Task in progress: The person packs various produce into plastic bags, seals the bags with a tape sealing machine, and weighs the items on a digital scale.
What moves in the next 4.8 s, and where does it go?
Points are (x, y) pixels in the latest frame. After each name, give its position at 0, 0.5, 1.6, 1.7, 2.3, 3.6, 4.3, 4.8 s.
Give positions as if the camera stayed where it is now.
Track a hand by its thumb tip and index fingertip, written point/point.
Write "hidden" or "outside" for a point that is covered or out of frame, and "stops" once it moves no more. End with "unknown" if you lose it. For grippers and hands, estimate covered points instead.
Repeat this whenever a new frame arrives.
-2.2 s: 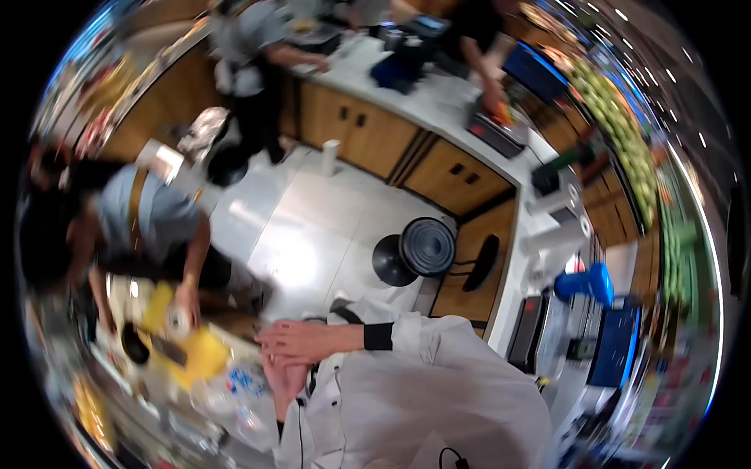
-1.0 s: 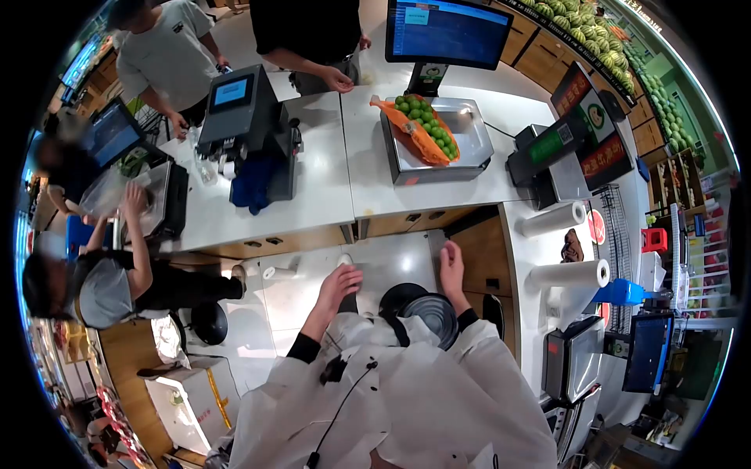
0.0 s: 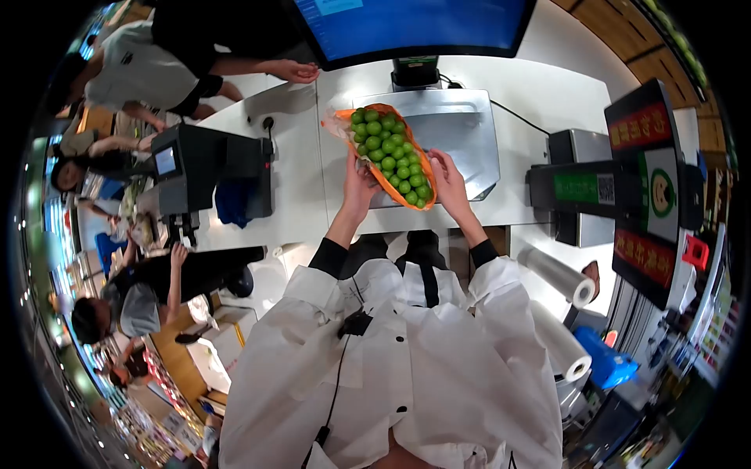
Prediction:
large roll of plastic bags: (559, 344) (559, 344) (559, 344) (559, 344) (559, 344) (558, 343) (499, 357) (394, 313)
left hand: (352, 152)/(368, 152) (310, 211)/(325, 208) (294, 200)/(313, 200) (299, 196)/(317, 199) (329, 197)/(345, 199) (462, 248)/(463, 249) (462, 358)/(498, 334) (380, 326)/(433, 309)
right hand: (434, 163)/(432, 154) (402, 104)/(399, 84) (489, 218)/(499, 209) (493, 239)/(502, 231) (508, 229)/(514, 222) (554, 328)/(561, 346) (509, 362)/(511, 339) (444, 348)/(467, 327)

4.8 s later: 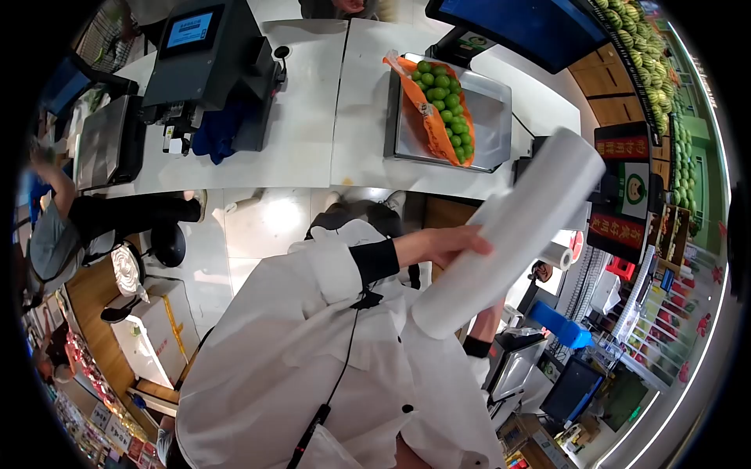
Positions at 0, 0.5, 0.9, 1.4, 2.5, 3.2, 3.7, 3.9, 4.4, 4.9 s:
large roll of plastic bags: (510, 234) (481, 209) (445, 182) (355, 174) (382, 160) (541, 318) (535, 311) (540, 305) (534, 302) (534, 302)
clear plastic bag: hidden (517, 257) (539, 237) (521, 215) (509, 320) (471, 328) (476, 312) (474, 309) (434, 228) (422, 220)
left hand: (492, 250)/(509, 243) (465, 218)/(490, 221) (431, 158)/(465, 170) (323, 137)/(376, 138) (356, 142)/(394, 137) (534, 325)/(555, 305) (526, 313)/(547, 295) (524, 297)/(536, 284) (407, 231)/(406, 228) (408, 222)/(403, 224)
right hand: (519, 280)/(523, 265) (529, 267)/(526, 242) (607, 269)/(602, 266) (627, 237)/(622, 231) (560, 356)/(562, 351) (461, 353)/(464, 345) (473, 323)/(482, 311) (477, 292)/(494, 281) (417, 243)/(450, 208) (418, 229)/(417, 233)

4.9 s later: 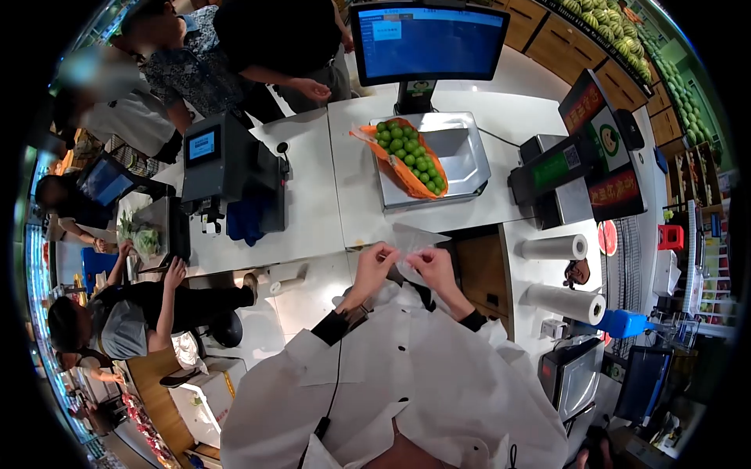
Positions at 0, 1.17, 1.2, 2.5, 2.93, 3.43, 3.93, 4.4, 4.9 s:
clear plastic bag: (411, 250) (426, 254) (426, 254) (437, 232) (433, 229) (432, 225) (429, 228) (406, 240) (348, 279)
left hand: (397, 254)/(394, 257) (421, 236)/(422, 237) (422, 235)/(422, 237) (423, 233)/(425, 234) (430, 239)/(426, 239) (427, 238)/(425, 237) (423, 236)/(423, 238) (360, 259)/(367, 260) (303, 300)/(307, 309)
right hand: (409, 258)/(411, 263) (428, 241)/(425, 239) (428, 241)/(425, 238) (446, 230)/(442, 232) (438, 235)/(435, 238) (434, 241)/(431, 241) (435, 238)/(435, 239) (434, 216)/(429, 219) (386, 271)/(388, 259)

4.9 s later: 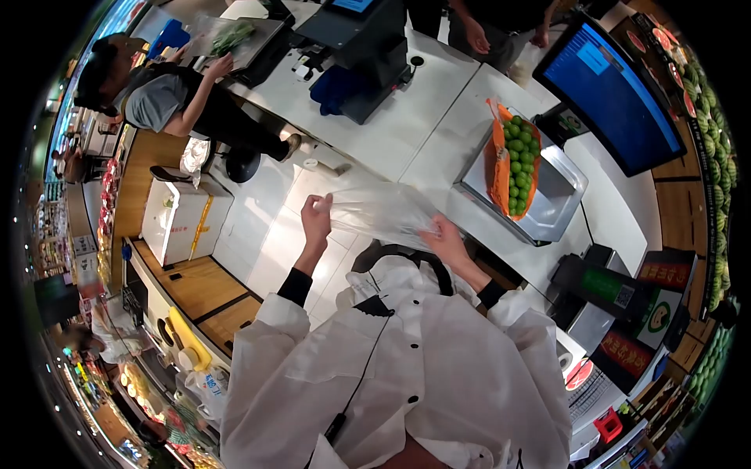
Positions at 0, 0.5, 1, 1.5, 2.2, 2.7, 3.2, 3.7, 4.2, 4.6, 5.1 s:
orange pouch of green fruit: (515, 162) (515, 162) (515, 162) (515, 162) (512, 159) (506, 164) (508, 161) (510, 164) (527, 173) (552, 199) (515, 192)
clear plastic bag: (381, 211) (265, 177) (358, 233) (385, 184) (458, 148) (438, 136) (440, 130) (457, 136) (485, 140) (497, 133) (506, 131)
left hand: (329, 195)/(326, 205) (200, 155)/(199, 160) (332, 264)/(329, 268) (349, 149)/(349, 154) (443, 110)/(437, 131) (484, 143)/(484, 152) (486, 136)/(477, 146) (478, 113)/(470, 124) (507, 109)/(504, 108) (548, 118)/(535, 122) (572, 126)/(557, 121)
right hand: (418, 233)/(428, 226) (288, 140)/(294, 120) (391, 246)/(402, 246) (423, 171)/(428, 182) (511, 179)/(549, 170) (534, 150)/(527, 163) (497, 161)/(541, 152) (511, 158)/(531, 164) (536, 178)/(537, 176) (561, 207)/(563, 203) (534, 205)/(534, 194)

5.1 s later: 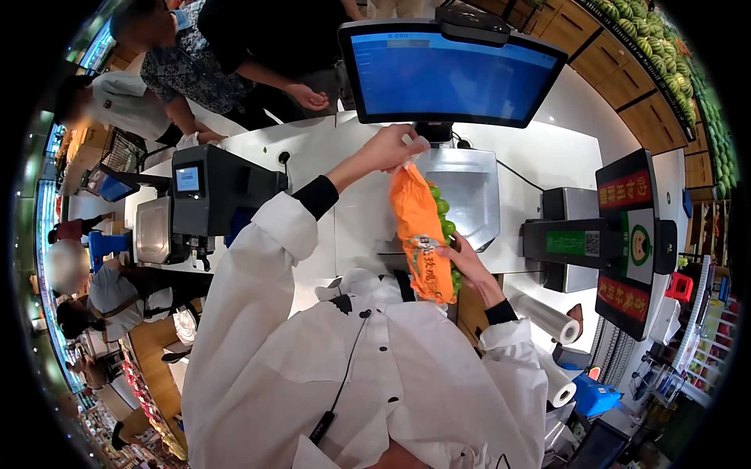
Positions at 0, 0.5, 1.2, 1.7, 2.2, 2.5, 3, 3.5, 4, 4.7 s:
orange pouch of green fruit: (424, 233) (405, 207) (410, 199) (412, 181) (406, 175) (417, 184) (414, 192) (416, 169) (419, 169) (410, 183)
clear plastic bag: (370, 205) (376, 175) (408, 191) (408, 191) (410, 200) (421, 213) (429, 216) (415, 205) (419, 198) (428, 218)
left hand: (426, 145)/(412, 148) (431, 187)/(423, 183) (400, 257)/(394, 227) (394, 249)/(393, 237) (443, 305)/(439, 300) (452, 325)/(444, 320) (474, 301)/(465, 297) (426, 320)/(424, 311) (427, 255)/(430, 258) (429, 258)/(433, 253)
right hand: (437, 249)/(438, 227) (409, 213)/(419, 196) (416, 204)/(418, 192) (415, 191)/(416, 184) (418, 175)/(422, 171) (422, 164)/(439, 155) (433, 167)/(432, 165) (434, 152)/(420, 155) (435, 152)/(427, 153) (406, 162)/(420, 164)

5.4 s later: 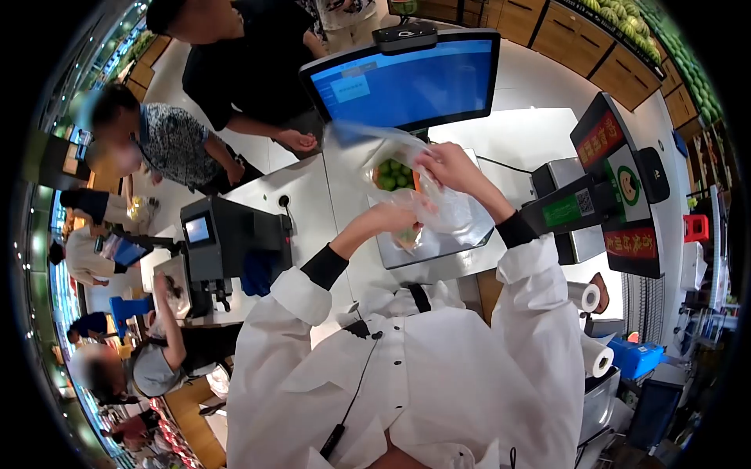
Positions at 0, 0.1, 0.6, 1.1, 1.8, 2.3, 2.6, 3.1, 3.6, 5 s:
orange pouch of green fruit: (398, 197) (398, 197) (398, 197) (393, 211) (372, 272) (356, 269) (340, 237) (306, 280) (318, 277) (295, 285)
clear plastic bag: (405, 188) (401, 185) (382, 181) (381, 189) (322, 228) (286, 272) (253, 264) (253, 284) (281, 274) (248, 299)
left hand: (427, 219)/(428, 221) (418, 200)/(423, 199) (384, 208)/(375, 204) (397, 176)/(395, 165) (316, 182)/(328, 222) (255, 205)/(276, 246) (208, 234)/(235, 269) (201, 233)/(227, 267) (233, 247)/(254, 271) (193, 272)/(218, 305)
right hand: (417, 167)/(418, 166) (401, 151)/(398, 146) (421, 143)/(411, 142) (341, 147)/(334, 153) (376, 212)/(351, 211) (375, 243)/(350, 222) (380, 245)/(347, 234) (356, 233)/(325, 220) (495, 254)/(498, 247) (334, 258)/(328, 248)

